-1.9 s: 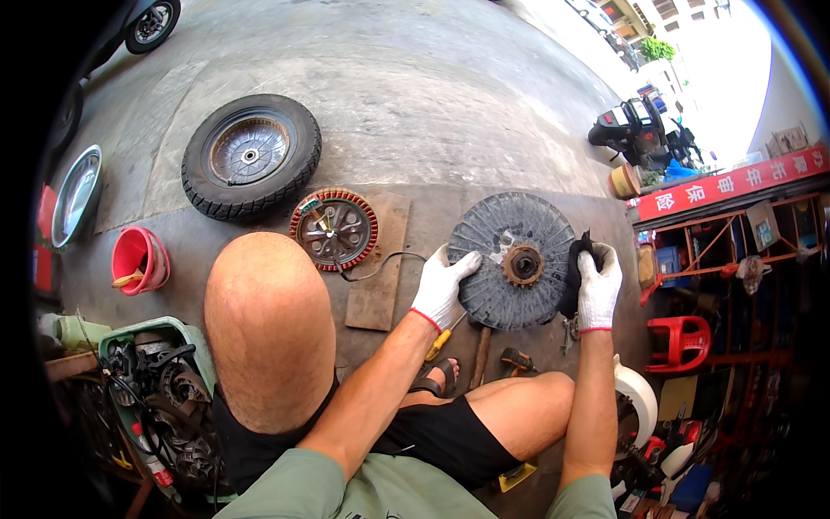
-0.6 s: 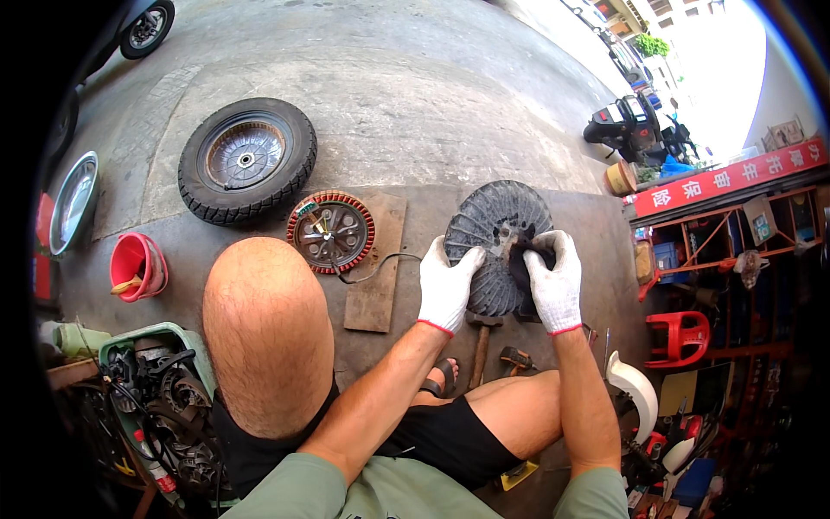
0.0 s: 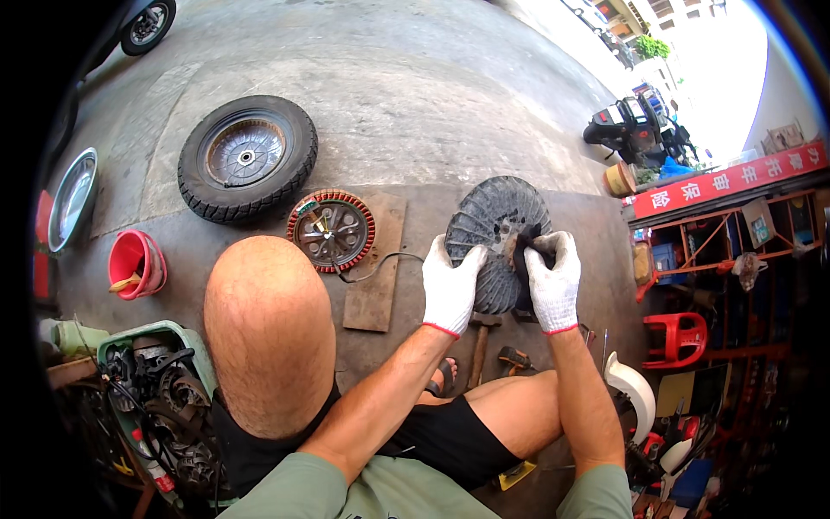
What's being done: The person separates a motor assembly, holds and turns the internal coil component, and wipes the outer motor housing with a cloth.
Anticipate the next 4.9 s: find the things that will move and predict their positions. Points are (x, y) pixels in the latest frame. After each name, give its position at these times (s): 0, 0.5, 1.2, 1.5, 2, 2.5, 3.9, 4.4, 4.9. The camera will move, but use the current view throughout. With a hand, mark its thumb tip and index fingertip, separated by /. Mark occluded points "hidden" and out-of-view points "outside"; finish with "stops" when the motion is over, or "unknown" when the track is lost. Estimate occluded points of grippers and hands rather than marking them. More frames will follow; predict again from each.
gray ribbed motor housing cover with sprocket: (501, 244) (500, 246) (501, 246) (510, 251) (507, 258) (506, 259) (497, 266) stops
black cloth: (525, 262) (533, 260) (534, 264) (578, 276) (574, 276) (572, 277) (559, 281) (560, 283) (559, 289)
left hand: (483, 249)/(465, 232) (487, 251)/(473, 235) (486, 251)/(472, 234) (477, 247)/(469, 230) (470, 251)/(465, 236) (467, 253)/(464, 240) (460, 265)/(456, 256) (461, 263)/(457, 255) (459, 257)/(452, 246)
right hand: (532, 251)/(540, 247) (539, 247)/(545, 243) (547, 247)/(553, 243) (587, 254)/(591, 252) (580, 257)/(582, 250) (576, 256)/(579, 251) (560, 262)/(563, 255) (561, 263)/(563, 256) (558, 268)/(558, 258)

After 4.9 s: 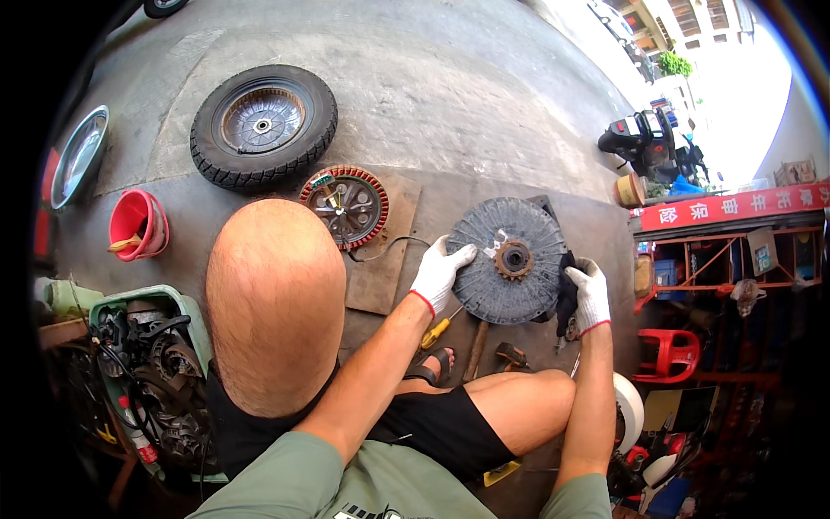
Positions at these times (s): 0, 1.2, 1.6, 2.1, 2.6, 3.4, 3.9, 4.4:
gray ribbed motor housing cover with sprocket: (508, 259) (494, 272) (494, 272) (494, 272) (495, 273) (498, 268) (515, 260) (518, 248)
black cloth: (567, 291) (557, 319) (558, 319) (557, 318) (556, 315) (558, 311) (573, 287) (562, 274)
left hand: (474, 248)/(466, 236) (466, 250)/(453, 228) (468, 250)/(454, 228) (465, 251)/(453, 231) (464, 251)/(452, 231) (466, 248)/(457, 231) (486, 255)/(490, 241) (494, 248)/(490, 232)
right hand: (568, 270)/(569, 260) (550, 301)/(546, 289) (550, 301)/(544, 288) (549, 299)/(545, 288) (550, 298)/(546, 286) (555, 291)/(551, 278) (581, 267)/(583, 254) (574, 257)/(580, 250)

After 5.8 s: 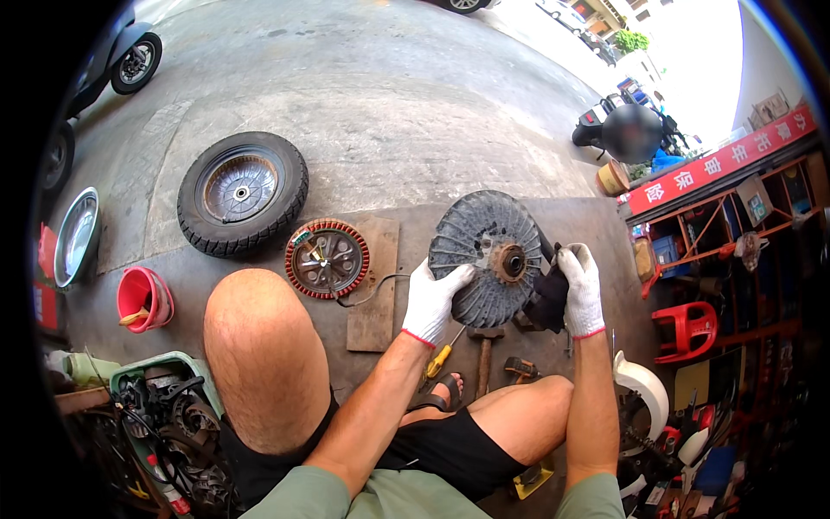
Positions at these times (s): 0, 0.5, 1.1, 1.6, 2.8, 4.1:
gray ribbed motor housing cover with sprocket: hidden (491, 254) (491, 250) (489, 247) (482, 257) (487, 277)
black cloth: (550, 293) (531, 278) (527, 280) (525, 278) (559, 283) (554, 318)
right hand: (561, 257)/(560, 257) (532, 263)/(535, 254) (531, 262)/(537, 257) (531, 259)/(536, 255) (566, 251)/(567, 251) (541, 281)/(543, 271)

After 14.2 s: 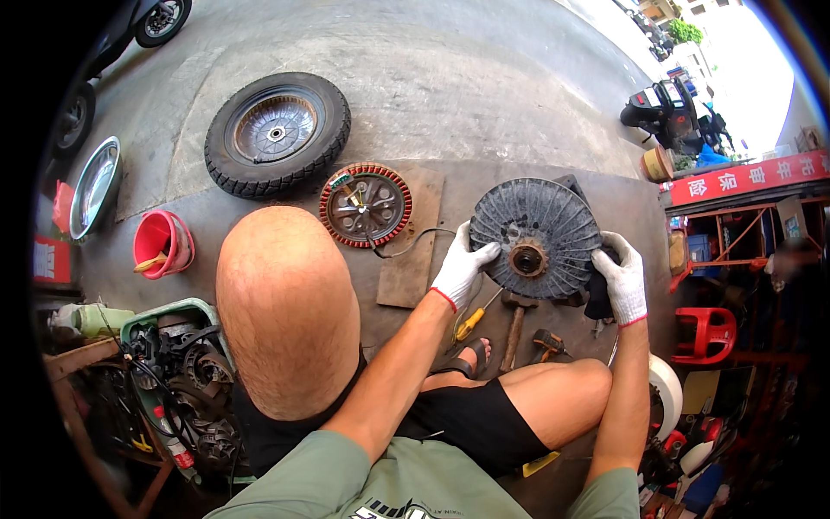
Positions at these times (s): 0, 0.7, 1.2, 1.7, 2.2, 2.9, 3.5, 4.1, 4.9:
gray ribbed motor housing cover with sprocket: (534, 240) (532, 246) (532, 249) (533, 250) (534, 250) (532, 252) stops

